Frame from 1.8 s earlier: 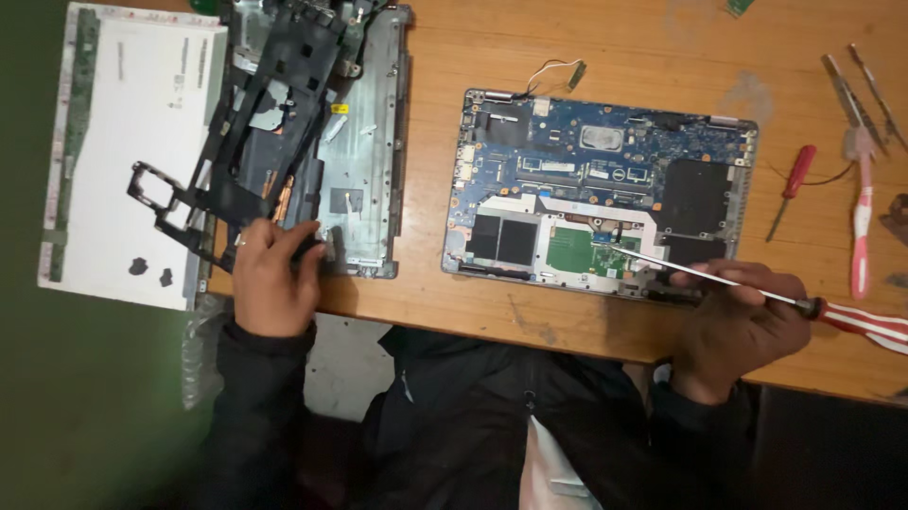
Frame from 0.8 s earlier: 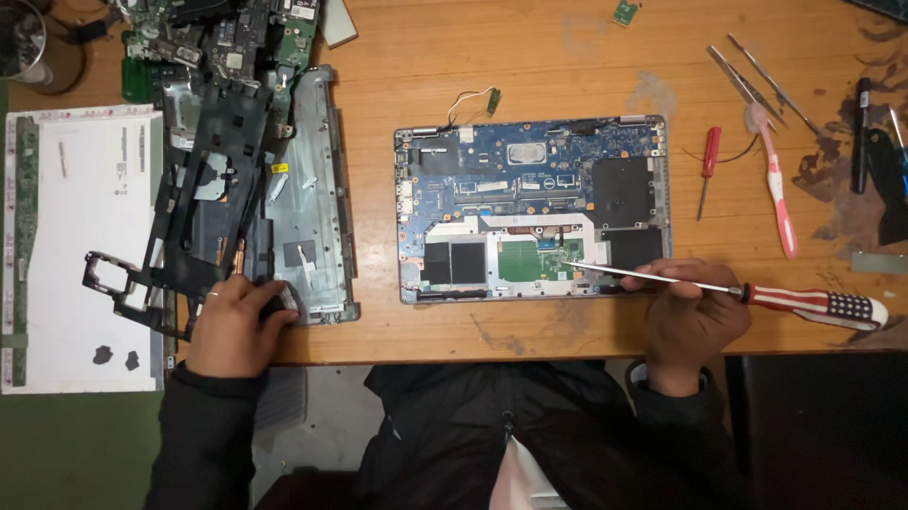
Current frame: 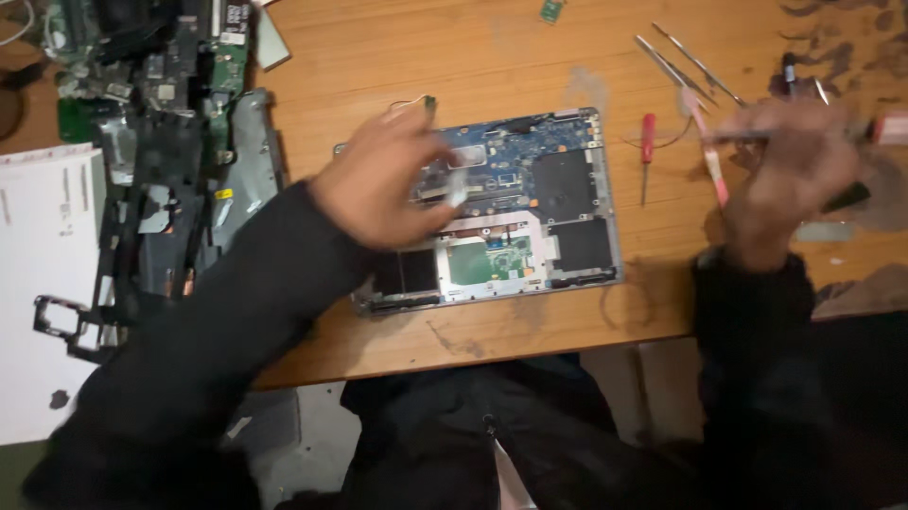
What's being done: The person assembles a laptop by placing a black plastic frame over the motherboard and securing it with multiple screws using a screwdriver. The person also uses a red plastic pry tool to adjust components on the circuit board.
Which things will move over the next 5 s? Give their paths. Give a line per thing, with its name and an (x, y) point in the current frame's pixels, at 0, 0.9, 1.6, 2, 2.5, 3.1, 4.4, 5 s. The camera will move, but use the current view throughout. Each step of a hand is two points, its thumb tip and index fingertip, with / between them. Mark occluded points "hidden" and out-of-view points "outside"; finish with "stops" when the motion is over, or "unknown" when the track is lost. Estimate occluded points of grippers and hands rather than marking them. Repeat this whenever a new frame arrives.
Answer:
long screwdriver with American flag handle: (858, 132) (827, 27) (717, 54) (691, 57) (665, 38) (664, 27) (666, 43) (664, 42)
wide silver metal bracket: (457, 188) (598, 133) stops
left hand: (443, 209)/(443, 169) (595, 151)/(586, 129) (594, 152)/(588, 117) (593, 153)/(588, 118) (607, 117)/(606, 90) (619, 103)/(606, 89) (617, 102)/(618, 88) (597, 143)/(593, 101)
right hand: (791, 118)/(763, 113) (779, 35)/(734, 60) (667, 52)/(654, 83) (644, 55)/(637, 85) (621, 56)/(625, 64) (628, 56)/(640, 46) (634, 65)/(644, 50) (628, 59)/(633, 51)

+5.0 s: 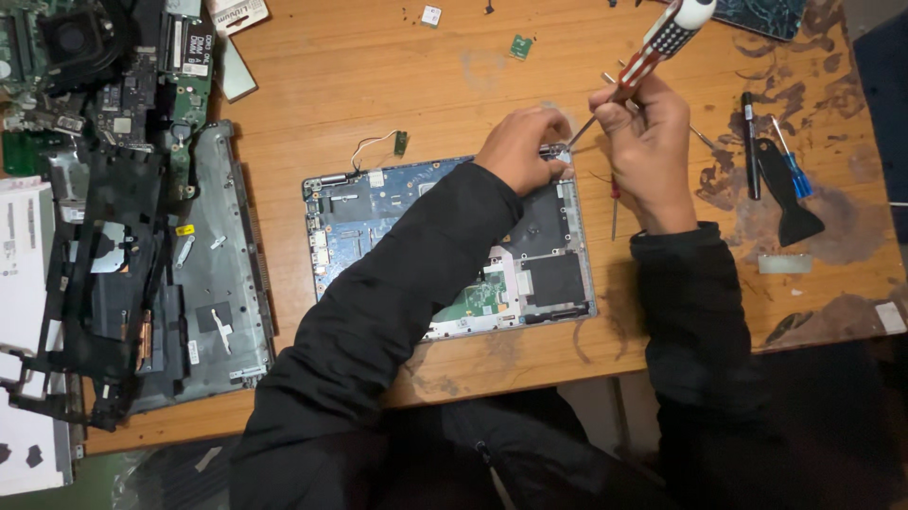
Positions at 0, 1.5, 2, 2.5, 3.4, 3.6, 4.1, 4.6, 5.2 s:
long screwdriver with American flag handle: (627, 85) (664, 79) (666, 89) (667, 96) (626, 134) (634, 130) (635, 132) (642, 140) (644, 146)
left hand: (568, 176)/(562, 135) (432, 219)/(444, 185) (428, 181)/(455, 188) (444, 169)/(452, 169) (463, 184)/(465, 178) (464, 186)/(466, 183) (468, 193)/(466, 188) (473, 198)/(467, 188) (463, 194)/(468, 193)
right hand: (593, 100)/(598, 92) (626, 93)/(622, 92) (616, 109)/(611, 103) (613, 115)/(610, 110) (574, 145)/(580, 143) (579, 144)/(585, 145) (584, 147)/(583, 146) (591, 149)/(592, 151) (587, 156)/(590, 153)

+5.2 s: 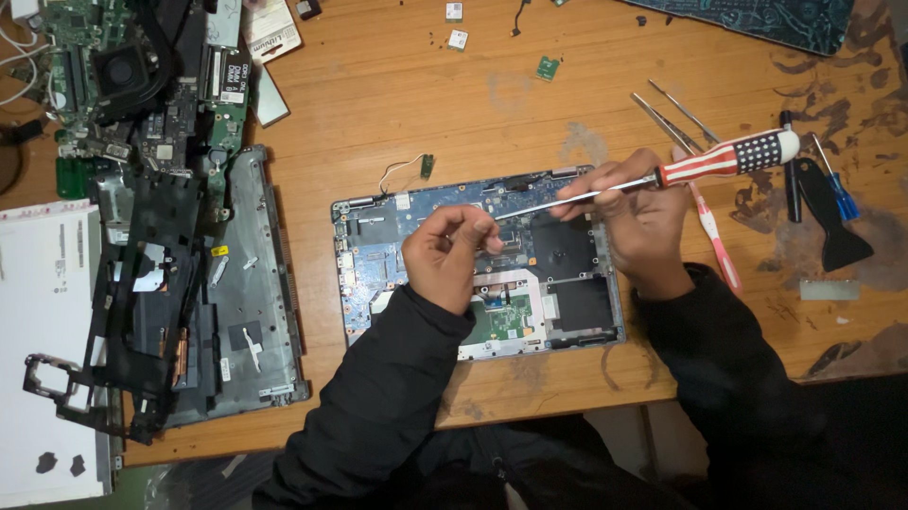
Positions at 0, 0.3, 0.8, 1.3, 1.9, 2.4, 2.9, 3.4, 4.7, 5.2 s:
long screwdriver with American flag handle: (660, 177) (684, 159) (673, 136) (665, 141) (657, 139) (651, 135) (654, 134) (649, 138) (655, 153) (649, 147)
left hand: (481, 221)/(486, 219) (497, 223)/(491, 205) (481, 217)/(485, 198) (485, 214)/(489, 199) (536, 175)/(538, 162) (583, 185)/(583, 172) (610, 185)/(612, 172) (622, 189)/(609, 167) (623, 189)/(618, 173) (620, 186)/(621, 173)
right hand: (602, 187)/(605, 184) (627, 182)/(625, 184) (640, 145)/(640, 160) (630, 154)/(633, 166) (633, 154)/(625, 162) (620, 162)/(627, 160) (601, 181)/(636, 165) (630, 170)/(636, 152) (628, 168)/(631, 164) (619, 168)/(627, 158)

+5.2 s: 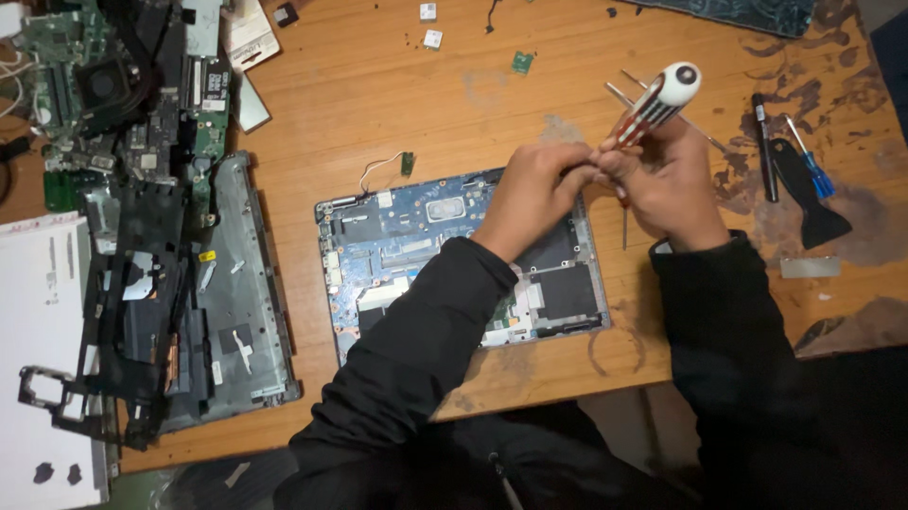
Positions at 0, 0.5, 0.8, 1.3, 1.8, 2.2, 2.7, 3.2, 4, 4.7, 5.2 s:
long screwdriver with American flag handle: (627, 133) (691, 106) (692, 185) (518, 266) (473, 241) (470, 253) (584, 294) (568, 289) (573, 289) (762, 215) (713, 216)
narrow silver metal strip bracket: (206, 276) (206, 276) (206, 276) (206, 276) (206, 276) (206, 276) (206, 276) (209, 275) (214, 273) (342, 230) (490, 183)
left hand: (600, 174)/(601, 161) (125, 341)/(124, 303) (153, 446)/(157, 438) (166, 438)/(164, 429) (148, 458)/(144, 448) (200, 416)/(194, 412) (222, 392)/(214, 388) (211, 283)/(204, 280) (213, 283)/(205, 278) (328, 240)/(324, 237) (466, 196)/(472, 185)
right hand: (599, 155)/(607, 146) (672, 109)/(682, 116) (672, 172)/(682, 168) (524, 241)/(535, 243) (491, 232)/(493, 201) (489, 212)/(504, 210) (580, 255)/(600, 252) (571, 250)/(587, 251) (578, 253)/(588, 256) (760, 225)/(748, 200) (595, 204)/(626, 213)

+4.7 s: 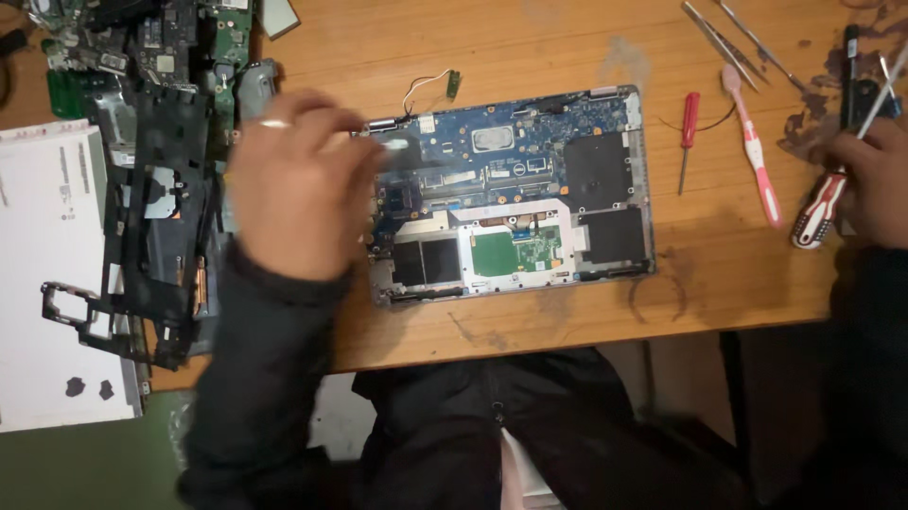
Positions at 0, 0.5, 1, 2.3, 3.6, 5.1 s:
small red screwdriver: (687, 142) (687, 142) (684, 129) (626, 36) (591, 70) (594, 65)
narrow silver metal strip bracket: (393, 144) (553, 106) hidden hidden hidden hidden
left hand: (374, 156)/(371, 152) (522, 119)/(531, 106) (529, 112)/(538, 99) (549, 108)/(543, 105) (537, 106)/(547, 98) (537, 108)/(549, 99)
right hand: (824, 180)/(820, 151) (660, 142)/(692, 155) (662, 138)/(691, 154) (601, 54)/outside (581, 85)/(614, 23) (598, 66)/(608, 24)

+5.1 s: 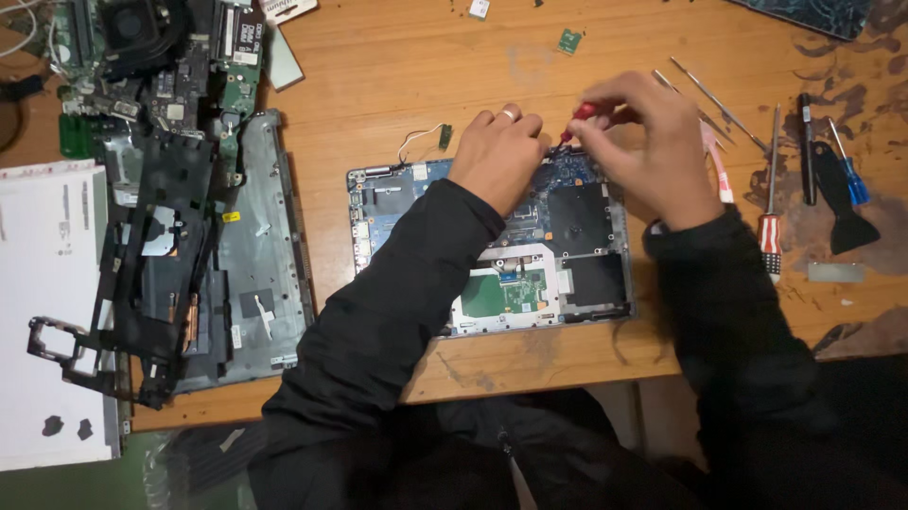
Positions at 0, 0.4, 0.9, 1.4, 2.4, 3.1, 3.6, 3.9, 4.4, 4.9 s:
small red screwdriver: (575, 126) (573, 131) (571, 136) (570, 142) hidden hidden hidden (560, 107) (565, 124) (561, 126)
left hand: (526, 160)/(538, 152) (535, 151)/(544, 138) (535, 152)/(541, 141) (531, 155)/(531, 152) (533, 155)/(532, 154) (533, 154)/(530, 152) (529, 154)/(528, 151) (534, 158)/(533, 145) (494, 131)/(493, 129) (496, 135)/(494, 133)
right hand: (579, 126)/(586, 91) (560, 126)/(586, 110) (562, 131)/(592, 116) (572, 140)/(589, 112) (570, 135)/(587, 115) (566, 142)/(577, 121) (563, 137)/(571, 122) (544, 115)/(568, 113) (545, 116)/(556, 130) (540, 118)/(553, 133)

